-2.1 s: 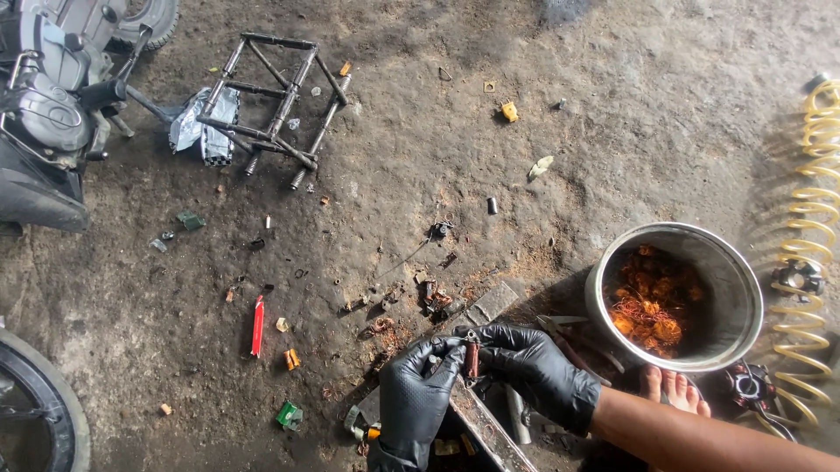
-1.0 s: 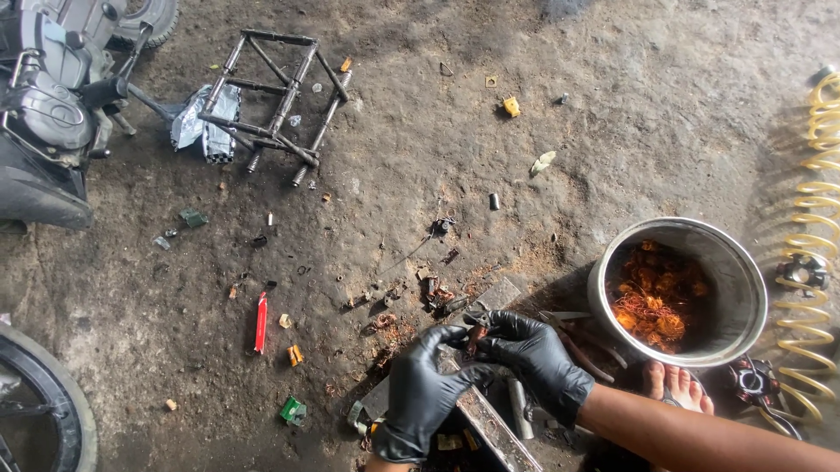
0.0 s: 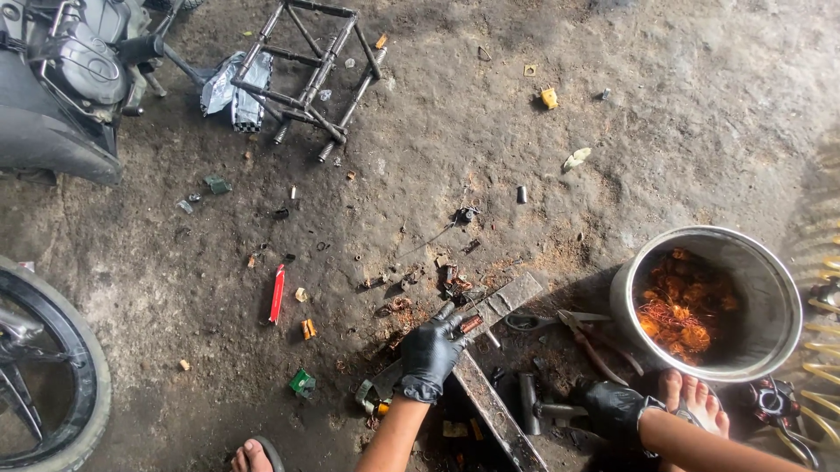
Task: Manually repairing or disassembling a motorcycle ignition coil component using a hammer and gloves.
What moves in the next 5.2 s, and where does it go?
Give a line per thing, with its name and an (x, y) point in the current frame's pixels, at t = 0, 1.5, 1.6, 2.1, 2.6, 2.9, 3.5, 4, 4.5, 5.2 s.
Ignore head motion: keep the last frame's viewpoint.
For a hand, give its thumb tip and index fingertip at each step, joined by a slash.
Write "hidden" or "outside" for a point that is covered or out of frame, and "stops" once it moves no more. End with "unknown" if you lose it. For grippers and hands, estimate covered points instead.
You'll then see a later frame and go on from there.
steel hammer with metal handle: (575, 412) (558, 351) (559, 350) (561, 346) (556, 344) (545, 335) (535, 334) (540, 327) (536, 319) (524, 322)
left hand: (461, 336)/(448, 322) (469, 310)/(470, 298) (469, 311)/(471, 296) (464, 314)/(461, 299) (468, 315)/(465, 303) (473, 319)/(474, 306) (469, 319)/(471, 304) (471, 316)/(476, 312) stops
right hand: (570, 406)/(572, 395) (560, 380)/(560, 370) (560, 380)/(560, 370) (558, 381)/(560, 373) (552, 381)/(549, 366) (545, 374)/(542, 359) (531, 363)/(527, 355) (516, 353)/(511, 333) (516, 356)/(511, 343) (516, 351)/(513, 344)

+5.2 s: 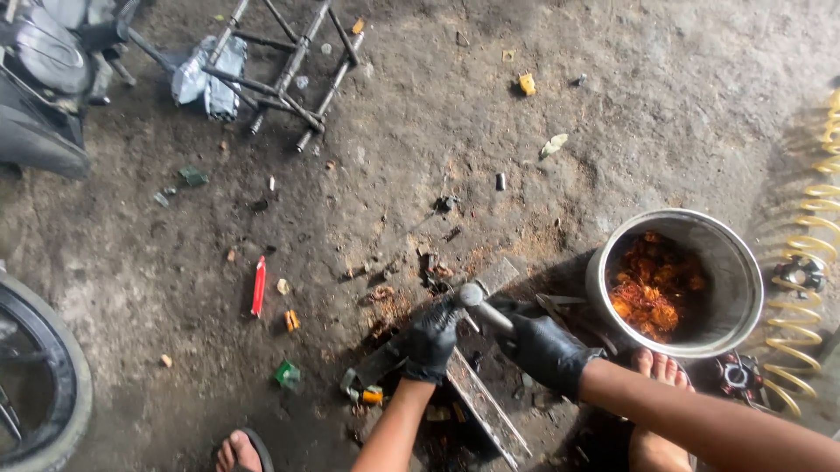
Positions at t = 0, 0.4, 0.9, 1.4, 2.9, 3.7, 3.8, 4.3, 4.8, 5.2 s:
steel hammer with metal handle: (497, 320) (496, 319) (487, 308) (499, 308) (514, 335) (514, 325) (510, 321) (488, 314) (470, 303) (471, 299)
right hand: (499, 339)/(496, 333) (498, 340)/(495, 325) (496, 337)/(487, 327) (492, 328)/(488, 305) (509, 356)/(523, 359) (508, 346)/(515, 342) (507, 344)/(515, 340) (487, 334)/(488, 328) (479, 333)/(483, 328) (478, 330)/(480, 324)

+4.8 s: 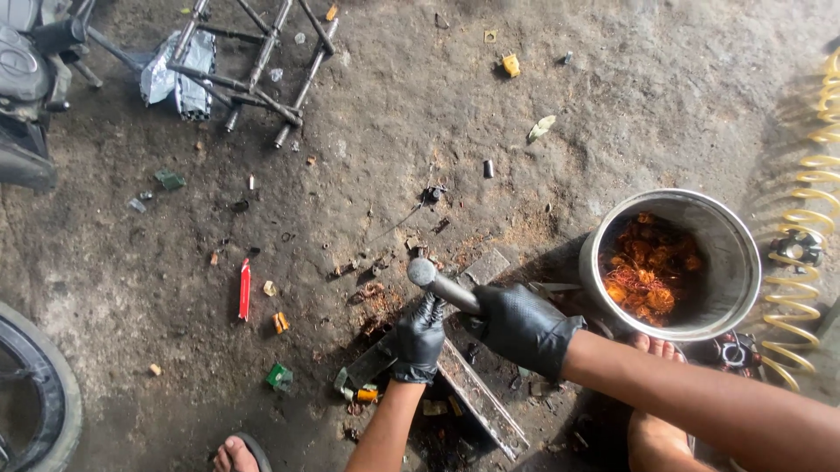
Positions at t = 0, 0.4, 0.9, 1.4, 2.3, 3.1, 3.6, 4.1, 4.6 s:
steel hammer with metal handle: (461, 298) (461, 294) (474, 304) (472, 316) (475, 302) (486, 311) (516, 324) (532, 334) (477, 322)
right hand: (470, 327)/(475, 323) (470, 325)/(472, 319) (471, 319)/(471, 305) (477, 330)/(468, 319) (484, 330)/(475, 322) (488, 333)/(484, 328) (502, 337)/(508, 338) (523, 351)/(538, 364) (479, 343)/(482, 332)

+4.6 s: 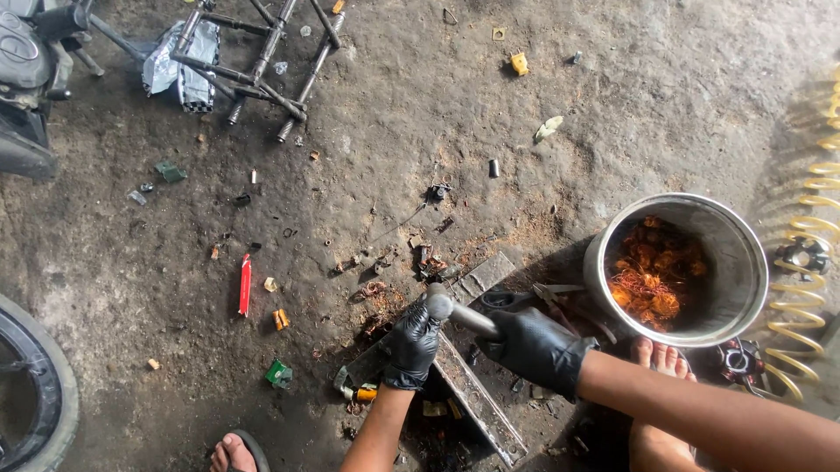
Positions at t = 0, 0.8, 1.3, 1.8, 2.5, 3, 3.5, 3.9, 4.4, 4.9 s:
steel hammer with metal handle: (479, 324) (475, 314) (476, 317) (479, 319) (487, 333) (479, 315) (459, 298) (459, 297) (469, 300) (475, 311)
right hand: (481, 345)/(484, 334) (478, 334)/(476, 321) (486, 303)/(476, 322) (475, 333)/(478, 325) (473, 335)/(476, 317) (469, 327)/(478, 319) (460, 318)/(479, 325) (473, 316)/(477, 329) (471, 322)/(468, 321) (469, 317)/(471, 313)

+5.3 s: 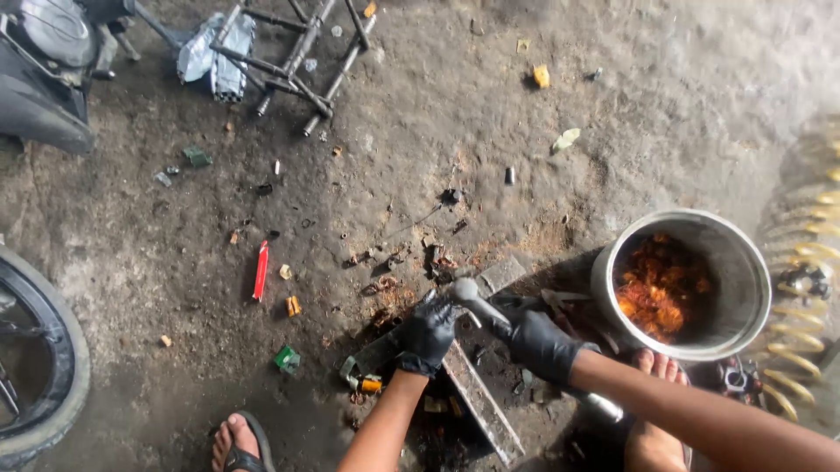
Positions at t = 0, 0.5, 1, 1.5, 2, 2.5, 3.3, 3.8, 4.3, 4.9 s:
steel hammer with metal handle: (497, 319) (515, 323) (516, 334) (510, 333) (506, 339) (538, 338) (534, 347) (490, 324) (478, 315) (474, 318)
left hand: (446, 310)/(454, 305) (455, 305)/(461, 296) (456, 303)/(458, 301) (456, 309)/(442, 286) (420, 309)/(430, 300) (419, 295)/(425, 283) (447, 311)/(446, 298) (444, 317)/(448, 310) (446, 315)/(447, 306) (433, 322)/(441, 314)
right hand: (504, 321)/(490, 321) (506, 336)/(506, 324) (509, 337)/(519, 362) (501, 342)/(518, 368) (495, 343)/(508, 363) (533, 346)/(539, 365) (531, 357)/(543, 378) (486, 337)/(490, 342) (472, 326)/(486, 334) (479, 331)/(495, 350)

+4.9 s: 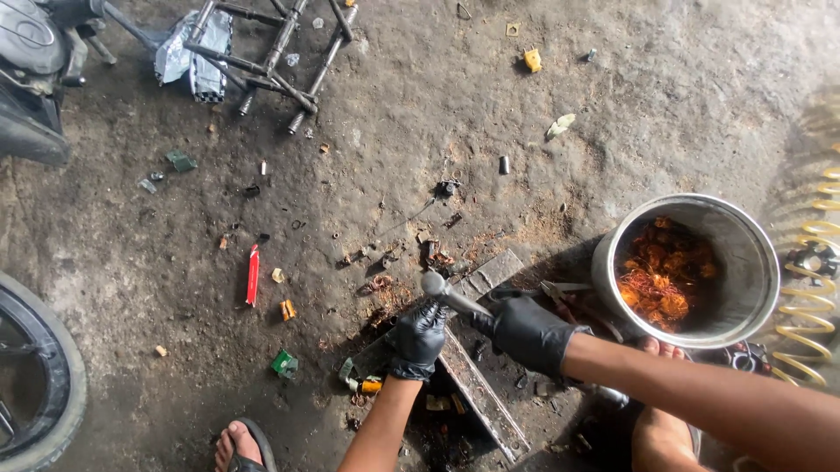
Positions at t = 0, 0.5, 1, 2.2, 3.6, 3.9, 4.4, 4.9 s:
small copper-wound coil: hidden hidden hidden (461, 305) hidden hidden hidden (548, 378)
steel hammer with metal handle: (472, 309) (468, 304) (471, 310) (524, 347) (516, 328) (499, 311) (503, 308) (543, 325)
left hand: (432, 313)/(440, 305) (443, 305)/(450, 297) (441, 310)/(446, 303) (448, 306)/(448, 295) (461, 303)/(462, 291) (456, 306)/(462, 301) (459, 308)/(463, 302) (463, 311)/(465, 299)
right hand: (478, 323)/(495, 342) (466, 315)/(481, 329) (474, 330)/(478, 339) (519, 353)/(526, 374) (516, 349)/(527, 351) (502, 327)/(504, 330) (505, 335)/(507, 336) (551, 350)/(554, 361)

